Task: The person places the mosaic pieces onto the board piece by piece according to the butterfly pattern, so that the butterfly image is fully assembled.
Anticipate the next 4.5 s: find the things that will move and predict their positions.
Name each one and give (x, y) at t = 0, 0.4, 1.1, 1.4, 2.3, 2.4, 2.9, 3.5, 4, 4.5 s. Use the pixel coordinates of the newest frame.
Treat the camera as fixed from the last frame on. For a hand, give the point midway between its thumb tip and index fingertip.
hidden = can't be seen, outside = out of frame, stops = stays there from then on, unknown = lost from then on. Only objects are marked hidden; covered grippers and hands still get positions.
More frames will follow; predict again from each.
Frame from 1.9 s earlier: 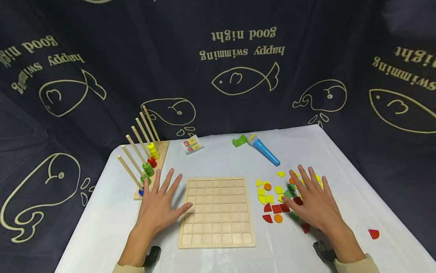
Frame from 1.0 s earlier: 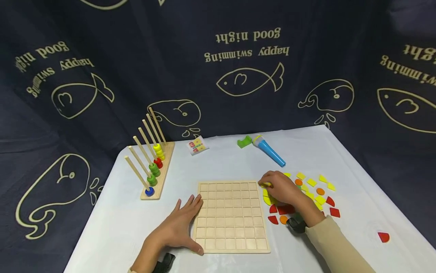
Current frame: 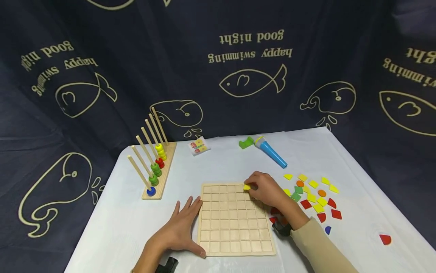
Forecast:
yellow quarter-circle tile: (247, 187) (226, 192) (207, 197) stops
yellow square tile: hidden hidden hidden hidden hidden hidden (275, 187) (272, 185) (259, 186) (243, 189)
right hand: (248, 189) (227, 193) (208, 197) (206, 199) (258, 188) (265, 189) (277, 188) (273, 187) (259, 188) (243, 191)

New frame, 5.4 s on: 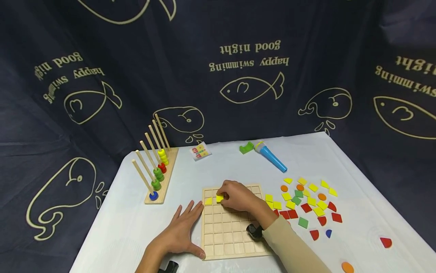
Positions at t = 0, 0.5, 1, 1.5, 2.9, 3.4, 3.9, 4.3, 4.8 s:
yellow quarter-circle tile: (270, 205) (270, 205) hidden hidden (271, 199) (272, 200) (271, 198) (262, 194) (242, 195)
right hand: (220, 200) (215, 201) (226, 197) (252, 194) (271, 201) (271, 204) (270, 200) (261, 195) (241, 197)

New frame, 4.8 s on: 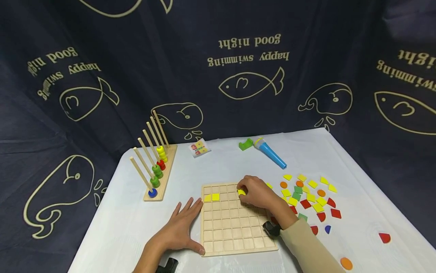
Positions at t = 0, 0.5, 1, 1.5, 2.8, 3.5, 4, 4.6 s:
yellow quarter-circle tile: (241, 192) (227, 195) (223, 197) stops
orange round tile: (283, 184) (283, 184) (283, 184) (283, 184) (280, 183) (258, 187) (242, 192) (233, 196)
right hand: (240, 194) (226, 197) (222, 198) (240, 190) (279, 186) (258, 189) (242, 194) (233, 198)

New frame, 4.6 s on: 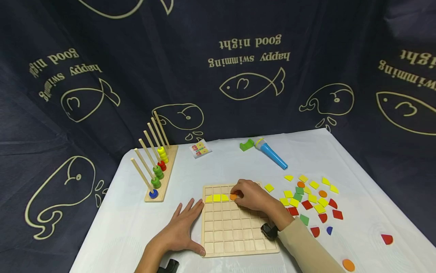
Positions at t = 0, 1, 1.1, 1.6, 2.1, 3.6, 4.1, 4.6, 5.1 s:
yellow quarter-circle tile: hidden hidden hidden (289, 177) (279, 180) (242, 197) stops
right hand: (234, 199) (280, 180) (283, 181) (287, 182) (280, 182) (241, 198) (247, 195) (267, 190) (270, 189)

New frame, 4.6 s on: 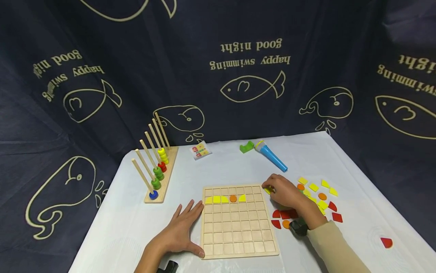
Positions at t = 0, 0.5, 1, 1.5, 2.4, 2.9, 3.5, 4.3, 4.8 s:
yellow square tile: (268, 190) (269, 189) (256, 194) (249, 197) stops
yellow quarter-circle tile: (307, 193) (307, 193) (307, 193) (307, 193) (307, 193) (306, 192) (306, 192) (293, 188) (270, 191)
right hand: (267, 192) (270, 191) (257, 195) (249, 198) (263, 192) (290, 186) (306, 193) (292, 190) (269, 194)

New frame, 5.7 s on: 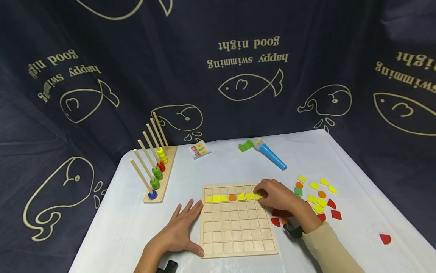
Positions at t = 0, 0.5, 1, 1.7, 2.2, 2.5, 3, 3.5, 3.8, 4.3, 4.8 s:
yellow square tile: (314, 185) hidden hidden (314, 185) (313, 185) (307, 184) (291, 186) (274, 191) (265, 193) (246, 198) (227, 203)
right hand: (258, 198) (281, 187) (305, 183) (315, 189) (314, 188) (308, 187) (292, 188) (276, 193) (266, 195) (246, 199) (228, 205)

